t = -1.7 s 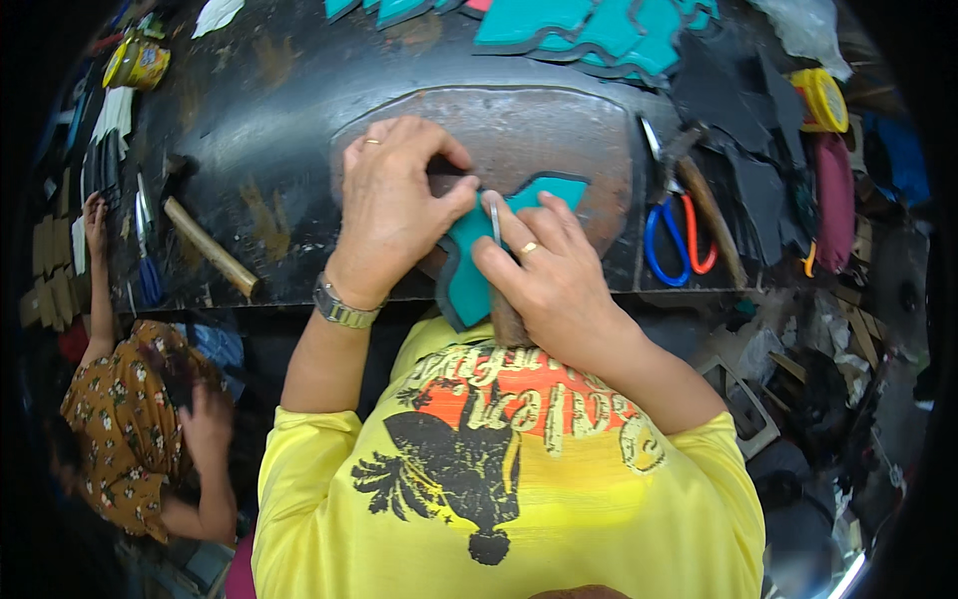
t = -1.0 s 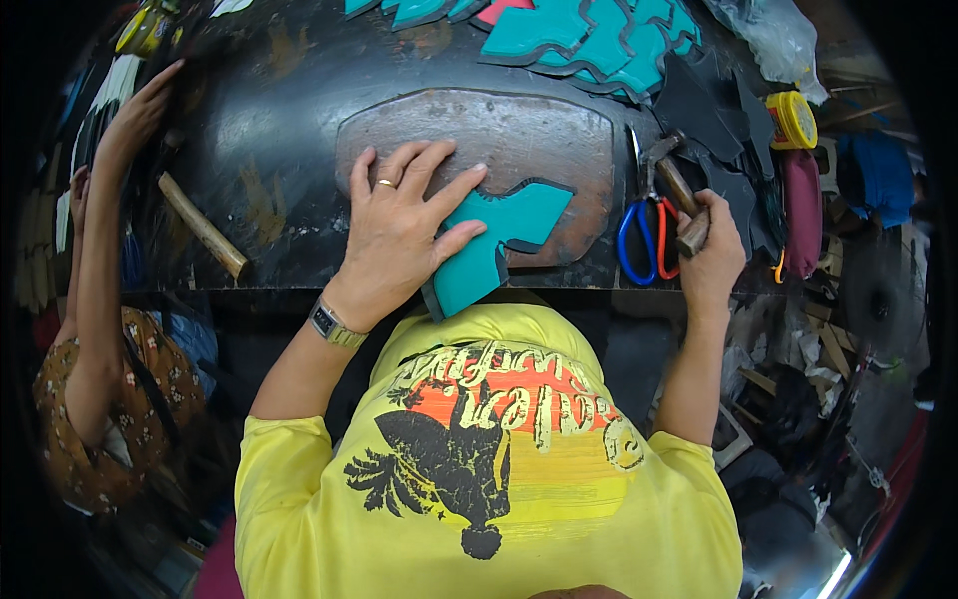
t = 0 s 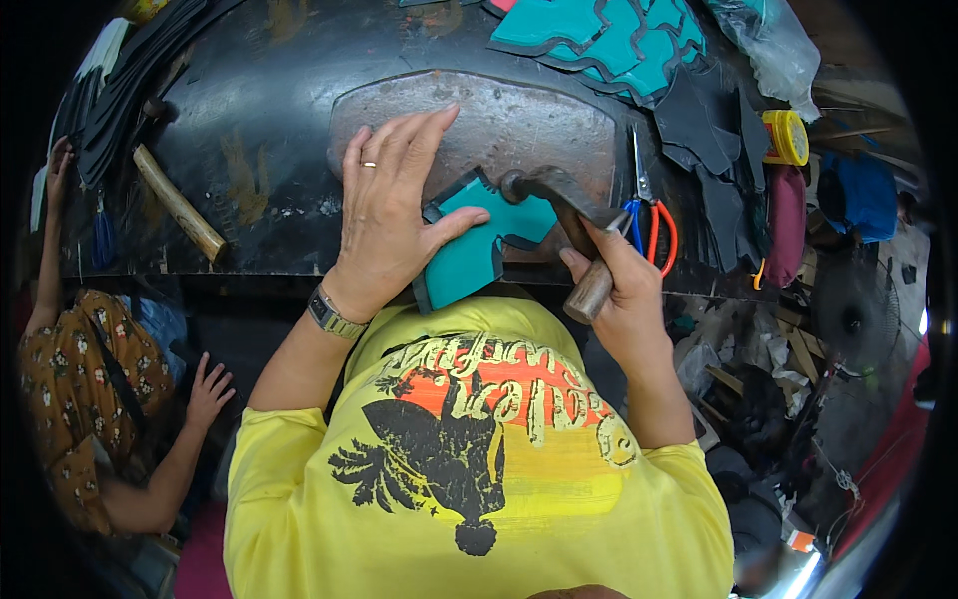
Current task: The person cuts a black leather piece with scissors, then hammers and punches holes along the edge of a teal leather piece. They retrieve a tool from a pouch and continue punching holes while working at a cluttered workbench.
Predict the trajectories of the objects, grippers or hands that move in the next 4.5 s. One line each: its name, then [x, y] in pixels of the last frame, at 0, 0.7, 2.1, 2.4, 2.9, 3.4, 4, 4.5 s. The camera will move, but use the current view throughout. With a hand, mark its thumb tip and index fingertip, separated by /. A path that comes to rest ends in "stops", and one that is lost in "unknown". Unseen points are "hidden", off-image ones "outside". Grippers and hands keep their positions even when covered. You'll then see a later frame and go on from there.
teal leather piece with black edging: [484, 223] [490, 223] [502, 218] [487, 178] [507, 215] [491, 213] [508, 220] [518, 228]
wooden-handled hammer: [569, 217] [612, 211] [660, 183] stops
wooden-handled awl: [596, 279] [636, 286] [683, 220] [559, 247] [635, 215] [545, 256] [580, 247] [673, 231]
left hand: [476, 215]/[452, 108] [476, 214]/[464, 128] [467, 299]/[447, 290] [418, 234]/[417, 214] [475, 192]/[480, 161] [488, 232]/[476, 174] [486, 211]/[498, 178] [486, 234]/[515, 186]
right hand: [565, 262]/[581, 198] [603, 261]/[619, 214] [665, 209]/[683, 171] [535, 238]/[533, 198] [573, 208]/[571, 189] [517, 226]/[527, 211] [541, 221]/[549, 203] [656, 212]/[674, 194]

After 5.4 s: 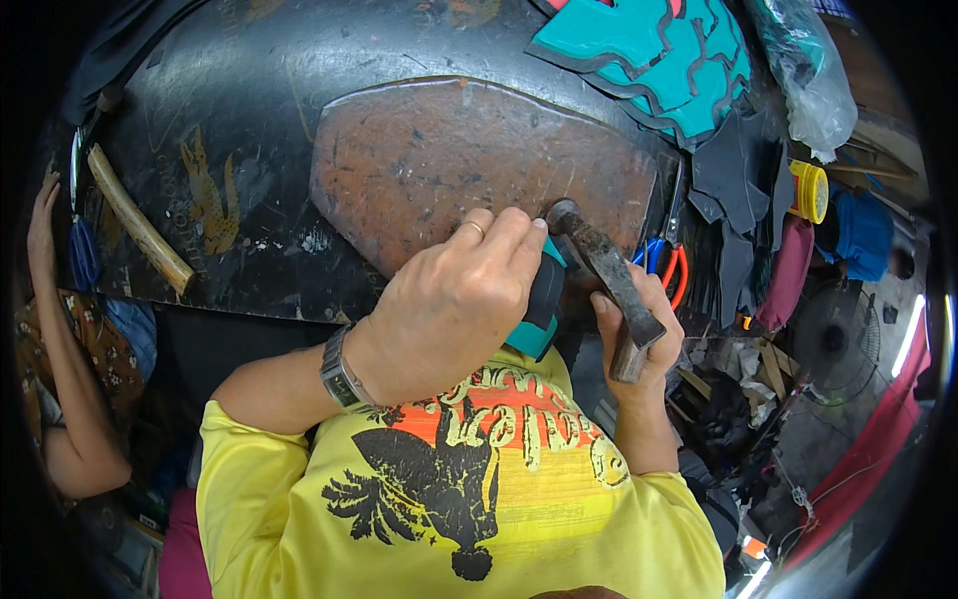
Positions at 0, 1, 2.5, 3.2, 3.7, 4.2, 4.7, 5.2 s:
teal leather piece with black edging: [542, 280] [534, 275] [530, 285] [516, 282] [511, 282] [503, 276] stops
wooden-handled hammer: [611, 285] [634, 275] [596, 284] [651, 201] stops
wooden-handled awl: [632, 347] [650, 345] [608, 344] [571, 318] [548, 315] [542, 325] [534, 342] [524, 335]
left hand: [495, 276]/[536, 223] [490, 277]/[530, 244] [489, 276]/[503, 263] [491, 276]/[498, 259] [494, 263]/[501, 248] [470, 266]/[490, 243] [459, 282]/[471, 256] [451, 274]/[463, 256]
right hand: [592, 295]/[615, 259] [607, 291]/[634, 253] [580, 302]/[601, 261] [528, 283]/[545, 274] [515, 305]/[525, 278] [511, 337]/[520, 300] [515, 343]/[515, 328] [508, 347]/[506, 333]

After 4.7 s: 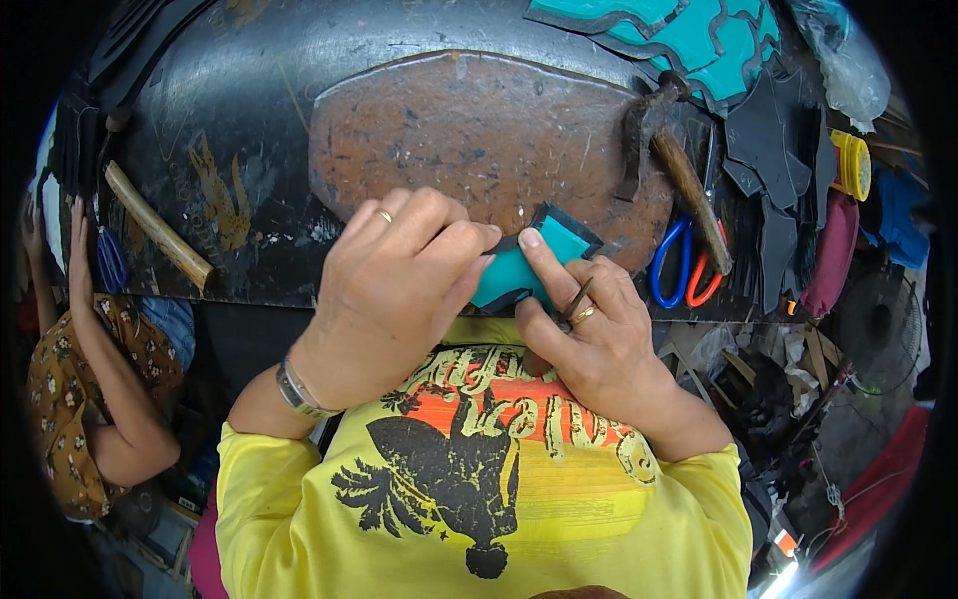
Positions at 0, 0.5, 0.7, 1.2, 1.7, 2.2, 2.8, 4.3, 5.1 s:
teal leather piece with black edging: [522, 265] [520, 264] [517, 264] [510, 263] [509, 260] [508, 257] [572, 251] [571, 257] [589, 259]
wooden-handled hammer: [680, 171] [680, 171] [680, 171] [680, 171] [680, 171] [680, 171] [672, 154] [644, 284] [715, 187]
wooden-handled awl: [557, 326] [547, 319] [531, 319] [524, 320] [521, 312] [522, 310] [688, 210] [652, 373] [727, 239]
left hand: [472, 264]/[481, 237] [463, 256]/[472, 237] [463, 249]/[478, 230] [458, 247]/[483, 224] [458, 240]/[489, 221] [464, 226]/[490, 212] [489, 227]/[518, 212] [497, 225]/[495, 218] [498, 244]/[496, 237]
right hand: [538, 328]/[536, 312] [531, 331]/[527, 317] [523, 329]/[519, 316] [514, 333]/[511, 309] [517, 326]/[504, 303] [510, 326]/[511, 305] [689, 208]/[696, 163] [624, 322]/[641, 284] [738, 219]/[752, 178]

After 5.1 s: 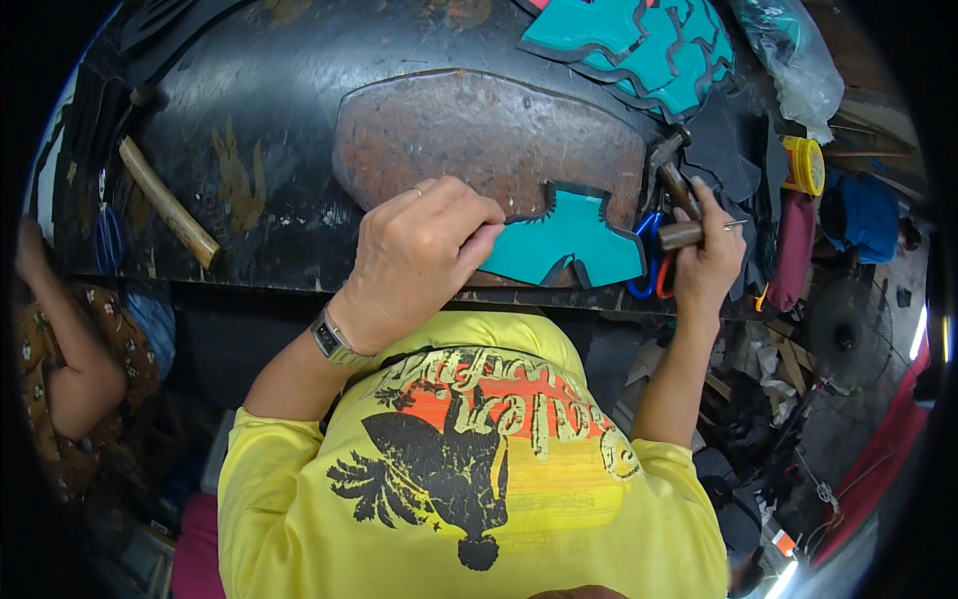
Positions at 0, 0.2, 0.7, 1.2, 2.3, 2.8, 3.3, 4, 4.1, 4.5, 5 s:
teal leather piece with black edging: [569, 240] [566, 234] [561, 223] stops
wooden-handled awl: [690, 232] [753, 301] [569, 295] [559, 296] [563, 298] [551, 298] [556, 299] [558, 295] [555, 295] [558, 296] [565, 293]
right hand: [699, 214]/[708, 175] [733, 262]/[732, 201] [520, 266]/[541, 240] [514, 269]/[531, 250] [516, 270]/[529, 255] [513, 266]/[522, 252] [513, 270]/[519, 257] [515, 262]/[524, 250] [512, 262]/[520, 250] [512, 266]/[519, 253] [517, 263]/[527, 249]

